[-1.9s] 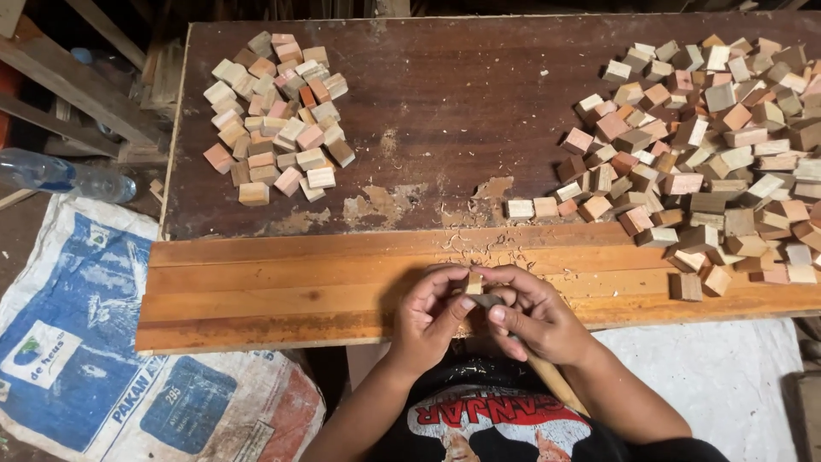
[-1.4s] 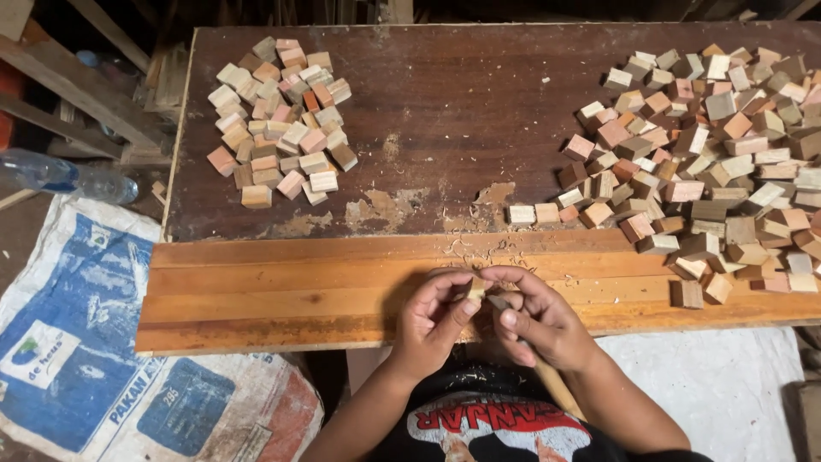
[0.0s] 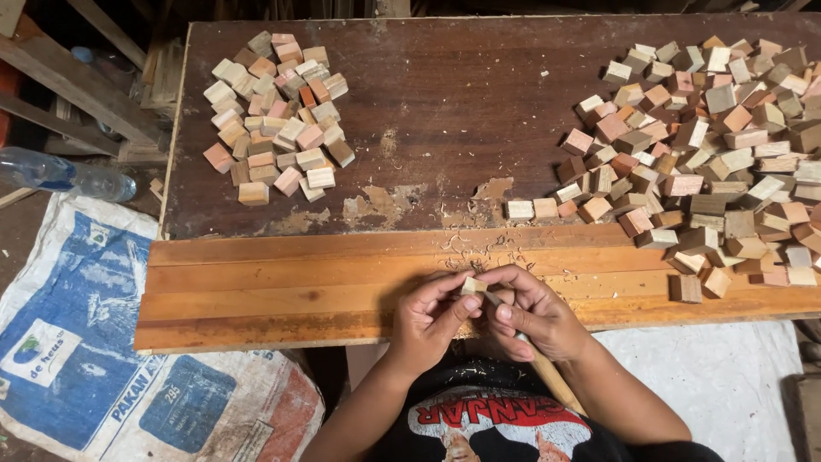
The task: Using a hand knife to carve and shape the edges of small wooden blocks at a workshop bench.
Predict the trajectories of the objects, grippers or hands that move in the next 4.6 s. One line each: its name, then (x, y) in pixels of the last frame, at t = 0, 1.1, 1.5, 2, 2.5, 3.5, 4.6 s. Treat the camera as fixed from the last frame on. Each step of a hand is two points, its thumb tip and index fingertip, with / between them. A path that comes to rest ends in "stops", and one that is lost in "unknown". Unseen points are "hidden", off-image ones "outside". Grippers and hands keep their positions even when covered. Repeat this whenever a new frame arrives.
right hand: (499, 309)/(480, 281) (497, 317)/(482, 271) (493, 309)/(478, 275) (495, 310)/(480, 277) (512, 313)/(493, 269) (508, 312)/(482, 276) (508, 307)/(486, 271)

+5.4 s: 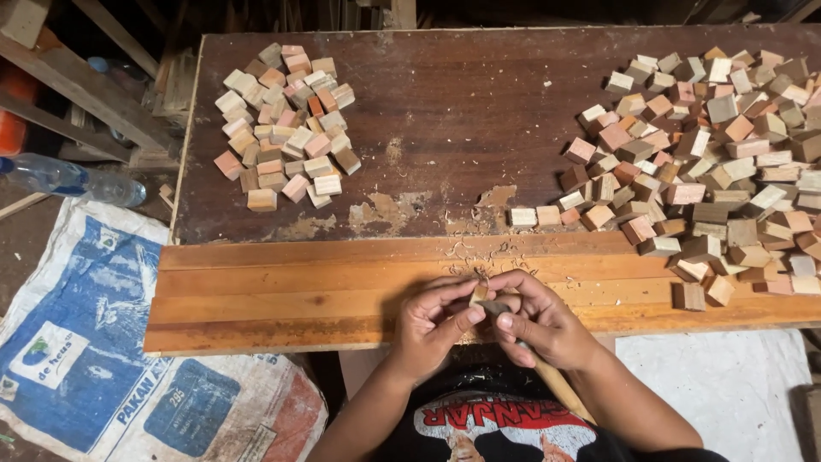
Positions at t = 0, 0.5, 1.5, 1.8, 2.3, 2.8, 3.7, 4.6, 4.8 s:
carving knife with long wooden handle: (543, 367) (548, 361) (541, 366) (557, 357) (454, 271) (616, 256) (558, 353) (548, 353) (534, 359)
small pale wooden block: (478, 295) (472, 288) (472, 298) (469, 293) (326, 198) (362, 184) stops
small cream wooden block: (571, 200) (571, 200) (571, 200) (571, 200) (571, 200) (571, 200) (481, 261) (474, 277) (475, 275)
left hand: (480, 312)/(474, 281) (478, 304)/(473, 270) (480, 310)/(472, 285) (470, 305)/(467, 280) (320, 210)/(317, 198) (476, 225)/(477, 211) (480, 289)/(472, 257) (480, 291)/(474, 278) (475, 294)/(471, 277)
right hand: (500, 319)/(484, 287) (510, 309)/(492, 272) (500, 317)/(483, 291) (520, 289)/(504, 260) (367, 173)/(367, 145) (579, 102)/(571, 74) (508, 295)/(490, 254) (503, 291)/(486, 265) (488, 304)/(475, 265)

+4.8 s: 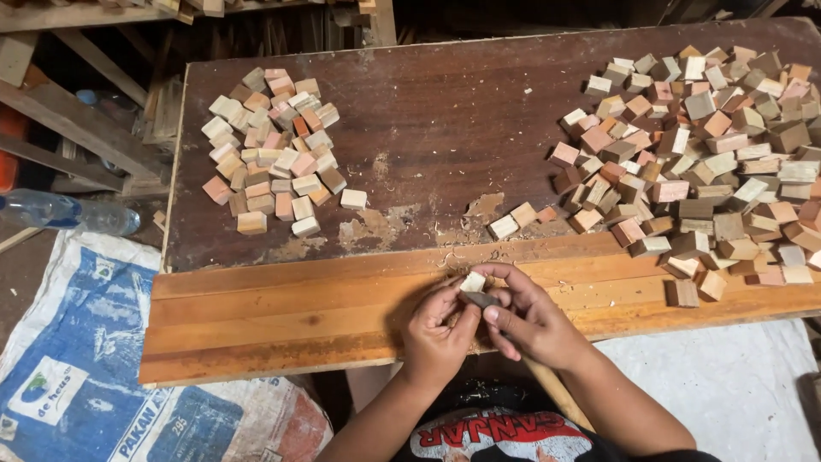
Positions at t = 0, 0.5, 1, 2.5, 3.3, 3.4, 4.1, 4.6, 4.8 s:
carving knife with long wooden handle: (536, 366) (552, 352) (547, 362) (539, 353) (531, 355) (536, 354) (550, 350) (538, 370) (538, 370)
small cream wooden block: (472, 284) (470, 290) (474, 291) (467, 286) (463, 289) (466, 298) (475, 303) (463, 298) (463, 300)
right hand: (487, 313)/(471, 274) (513, 301)/(491, 271) (499, 317)/(477, 286) (494, 312)/(472, 265) (484, 318)/(458, 278) (489, 313)/(467, 292) (510, 297)/(494, 272) (490, 323)/(469, 288) (492, 323)/(470, 291)

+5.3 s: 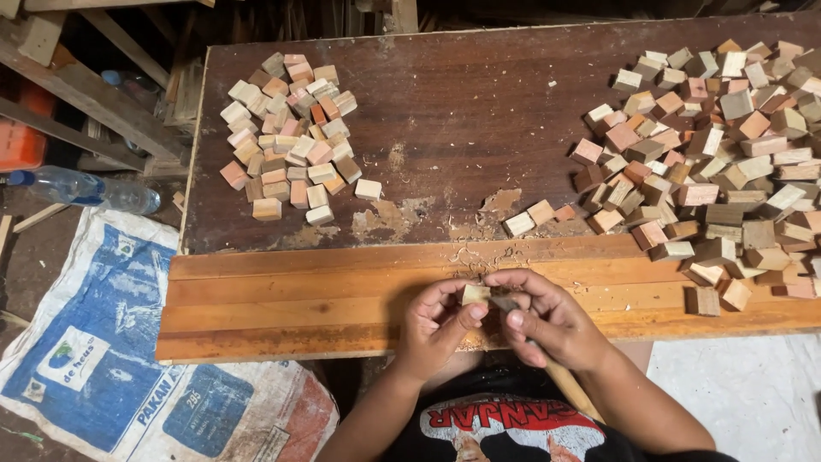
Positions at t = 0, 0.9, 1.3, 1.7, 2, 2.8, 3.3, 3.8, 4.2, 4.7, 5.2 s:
small cream wooden block: (475, 295) (470, 290) (473, 291) (475, 298) (473, 288) (482, 290) (480, 302) (482, 306) (484, 307) (481, 297) (497, 306)
left hand: (481, 309)/(476, 284) (477, 304)/(468, 276) (474, 309)/(467, 278) (481, 309)/(469, 283) (474, 303)/(465, 277) (481, 306)/(476, 279) (486, 316)/(487, 292) (483, 323)/(476, 292) (484, 328)/(477, 295) (488, 316)/(479, 284) (491, 324)/(488, 298)
right hand: (509, 317)/(489, 283) (507, 320)/(490, 280) (487, 323)/(474, 283) (513, 298)/(492, 270) (492, 323)/(474, 280) (501, 320)/(484, 286) (526, 319)/(503, 279) (508, 334)/(484, 297) (509, 331)/(485, 302) (516, 324)/(494, 293) (521, 313)/(502, 294)

